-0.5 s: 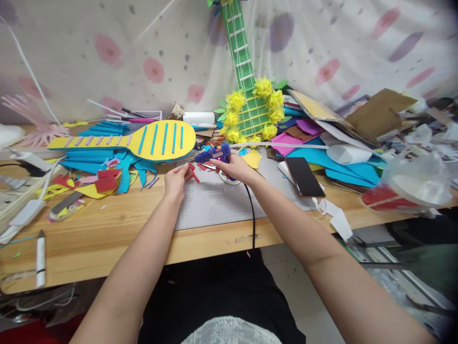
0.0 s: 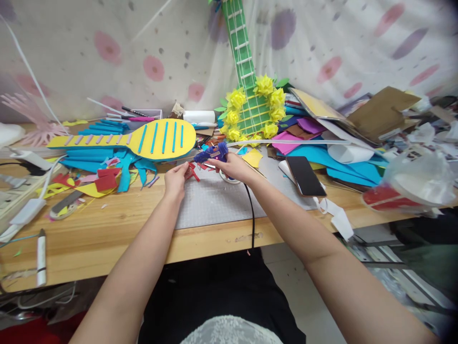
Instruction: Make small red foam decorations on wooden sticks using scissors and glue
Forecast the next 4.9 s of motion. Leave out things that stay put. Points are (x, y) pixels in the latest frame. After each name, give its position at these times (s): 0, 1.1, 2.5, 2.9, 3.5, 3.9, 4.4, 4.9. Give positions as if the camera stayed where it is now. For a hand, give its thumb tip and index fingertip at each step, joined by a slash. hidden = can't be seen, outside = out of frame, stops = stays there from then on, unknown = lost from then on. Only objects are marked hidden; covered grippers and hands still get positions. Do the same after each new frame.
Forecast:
blue hot glue gun: (218, 151) (216, 151) (225, 152) (273, 150) (271, 157) stops
small red foam strip decoration: (192, 171) (192, 171) (191, 168) (184, 164) (194, 171) stops
left hand: (189, 162)/(190, 164) (190, 161)/(190, 163) (184, 156)/(186, 156) (171, 154)/(175, 153) (195, 160)/(194, 161) stops
right hand: (208, 160)/(215, 168) (207, 160)/(216, 168) (217, 161)/(222, 163) (266, 153)/(271, 153) (266, 166)/(277, 167) (212, 170)/(220, 162) (193, 166)/(200, 156) (193, 166)/(199, 158)

